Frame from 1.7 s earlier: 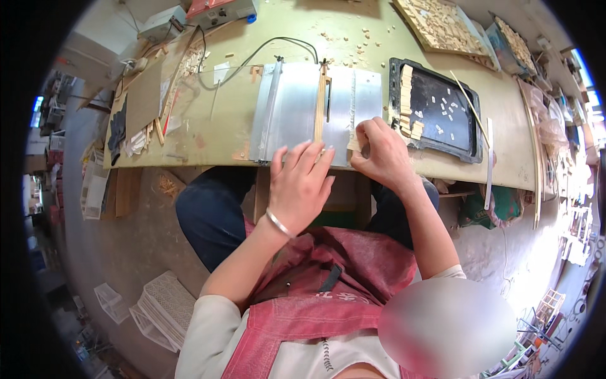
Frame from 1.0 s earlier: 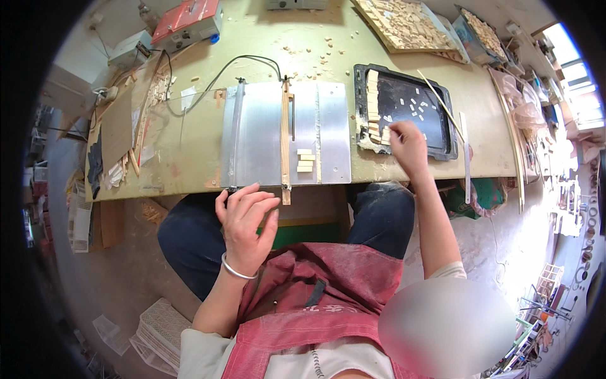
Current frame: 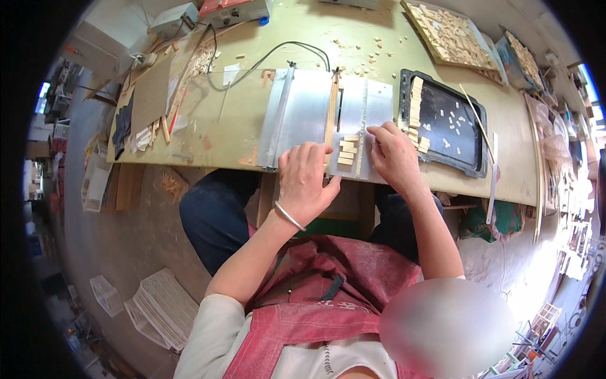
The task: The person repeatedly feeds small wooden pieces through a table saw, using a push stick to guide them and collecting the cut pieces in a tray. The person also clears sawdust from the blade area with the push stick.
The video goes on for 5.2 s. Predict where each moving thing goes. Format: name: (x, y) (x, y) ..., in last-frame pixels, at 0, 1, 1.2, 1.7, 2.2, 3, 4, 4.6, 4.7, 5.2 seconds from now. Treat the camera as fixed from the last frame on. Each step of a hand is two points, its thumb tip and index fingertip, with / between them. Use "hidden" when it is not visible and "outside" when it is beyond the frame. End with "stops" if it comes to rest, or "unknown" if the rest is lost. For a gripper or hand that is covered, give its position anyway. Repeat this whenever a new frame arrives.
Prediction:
row of small wooden blocks: (347, 150) (340, 152) (340, 152) (340, 153) (339, 153) (340, 143) (343, 119) (341, 130) (341, 133) (341, 146)
left hand: (335, 176)/(330, 150) (334, 165)/(335, 139) (333, 165)/(335, 139) (334, 164)/(335, 138) (333, 165)/(334, 138) (329, 152)/(332, 130) (334, 131)/(333, 112) (330, 141)/(331, 119) (329, 148)/(330, 126) (326, 156)/(328, 151)
right hand: (374, 143)/(368, 134) (350, 160)/(353, 157) (351, 160)/(354, 154) (352, 167)/(350, 163) (352, 165)/(352, 152) (350, 157)/(350, 136) (353, 132)/(353, 113) (353, 139)/(354, 120) (352, 144)/(354, 124) (354, 156)/(354, 135)

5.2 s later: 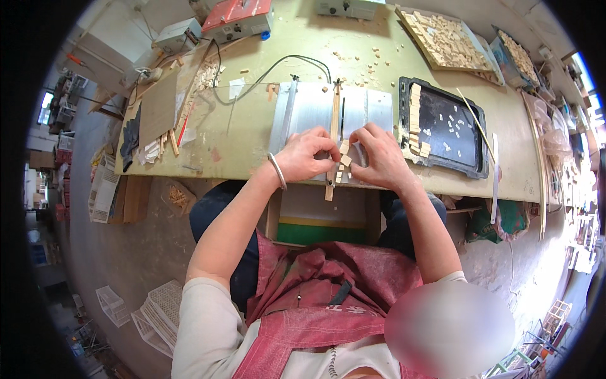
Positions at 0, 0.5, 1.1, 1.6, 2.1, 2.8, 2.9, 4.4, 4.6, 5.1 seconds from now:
row of small wooden blocks: (345, 154) (344, 156) (344, 156) (343, 155) (343, 155) (340, 155) (340, 154) (341, 153) (341, 148) (341, 142)
left hand: (331, 164)/(333, 160) (332, 165)/(333, 163) (332, 164)/(328, 158) (340, 168)/(334, 158) (334, 167)/(334, 148) (336, 165)/(335, 140) (336, 165)/(335, 140) (334, 165)/(333, 144) (336, 159)/(335, 138) (335, 154)/(332, 134)
right hand: (357, 164)/(356, 143) (365, 176)/(363, 161) (360, 165)/(358, 142) (357, 164)/(354, 145) (357, 159)/(355, 144) (350, 159)/(354, 157) (349, 160)/(354, 158) (350, 165)/(346, 147) (349, 160)/(346, 143) (349, 153)/(346, 136)

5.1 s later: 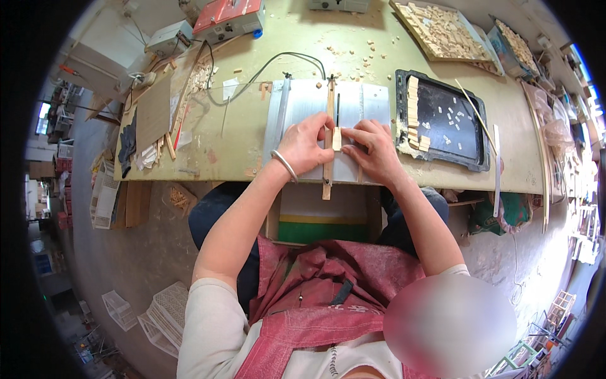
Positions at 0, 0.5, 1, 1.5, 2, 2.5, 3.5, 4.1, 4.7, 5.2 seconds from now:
row of small wooden blocks: (337, 139) (337, 129) (337, 121) (338, 147) (338, 151) (339, 152) (340, 148) (340, 148) (340, 148) (350, 137)
long thin wooden push stick: (478, 117) (478, 117) (478, 117) (478, 117) (478, 117) (478, 117) (474, 109) (477, 117) (375, 172) (386, 158)
left hand: (331, 152)/(328, 132) (329, 141)/(330, 121) (330, 132)/(329, 114) (328, 160)/(328, 136) (327, 158)/(330, 139) (324, 157)/(334, 142) (240, 184)/(242, 173) (339, 199)/(338, 188) (286, 210)/(281, 198) (280, 209)/(275, 200)
right hand: (345, 150)/(342, 133) (346, 140)/(344, 123) (346, 131)/(343, 116) (353, 149)/(350, 134) (355, 144)/(352, 133) (352, 151)/(350, 139) (474, 145)/(484, 134) (485, 146)/(489, 143) (420, 188)/(421, 186) (425, 176)/(426, 175)

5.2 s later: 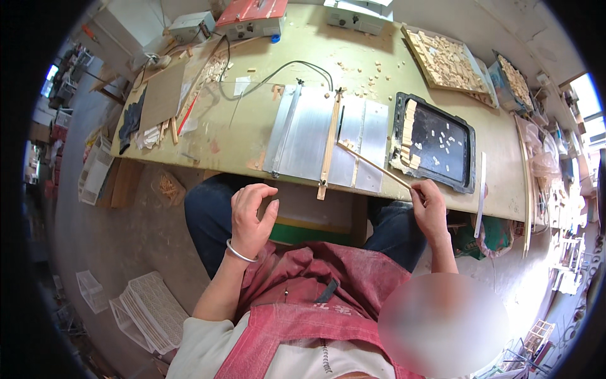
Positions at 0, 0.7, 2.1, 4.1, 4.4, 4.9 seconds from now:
long thin wooden push stick: (379, 169) (435, 113) (446, 146) stops
row of small wooden blocks: (405, 155) (405, 155) (405, 154) (402, 156) (345, 165) (336, 163)
left hand: (275, 203)/(272, 193) (282, 208)/(281, 198) (274, 207)/(273, 199) (276, 202)/(276, 193) (310, 186)/(310, 168) (329, 174)/(335, 149)
right hand: (412, 190)/(413, 189) (446, 140)/(446, 138) (408, 152)/(409, 152) (411, 159)/(412, 154) (345, 175)/(353, 157) (345, 169)/(346, 159)

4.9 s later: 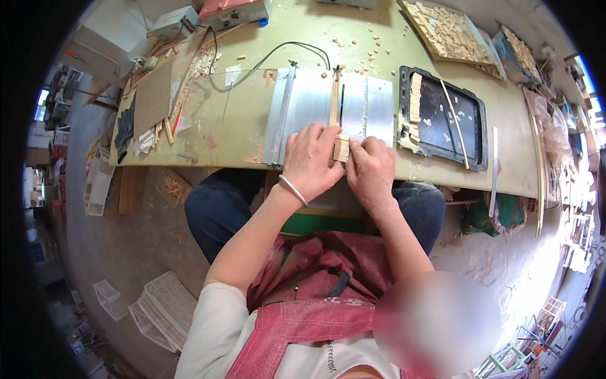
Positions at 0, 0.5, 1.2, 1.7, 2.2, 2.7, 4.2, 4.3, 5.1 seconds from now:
row of small wooden blocks: (341, 149) (342, 147) (341, 147) (341, 146) (340, 141) (341, 132) (343, 136) stops
left hand: (335, 161)/(338, 133) (332, 159)/(337, 135) (333, 159)/(336, 134) (331, 156)/(331, 132) (332, 152)/(334, 130) (332, 144)/(331, 124) (333, 158)/(331, 137) (333, 157)/(332, 139) (332, 150)/(332, 130)
right hand: (352, 154)/(352, 142) (351, 153)/(351, 149) (352, 163)/(348, 141) (350, 162)/(348, 139) (351, 156)/(349, 135) (351, 145)/(348, 125) (354, 145)/(353, 127) (355, 145)/(353, 126) (348, 153)/(346, 132)

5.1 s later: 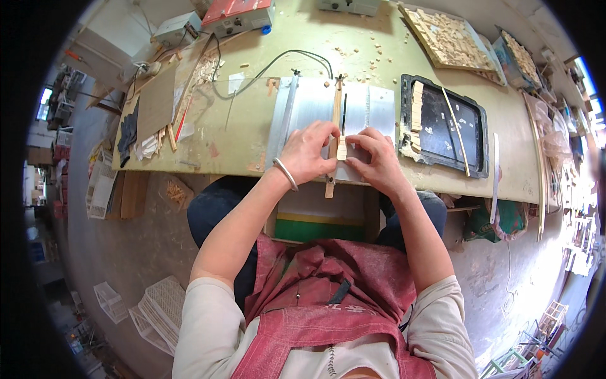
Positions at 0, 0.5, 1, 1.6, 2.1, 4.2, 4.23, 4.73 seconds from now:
row of small wooden blocks: (342, 148) (341, 147) (342, 141) (343, 127) (345, 117) hidden hidden hidden
left hand: (334, 159)/(334, 139) (334, 159)/(333, 137) (334, 153)/(334, 132) (335, 138)/(334, 118) (336, 129)/(335, 109) (397, 259)/(421, 310) (392, 262)/(413, 303) (331, 254)/(329, 243)
right hand: (350, 162)/(348, 141) (350, 162)/(348, 149) (350, 153)/(349, 148) (351, 140)/(350, 135) (353, 129)/(352, 123) (415, 147)/(416, 144) (416, 146)/(417, 143) (417, 144)/(418, 139)

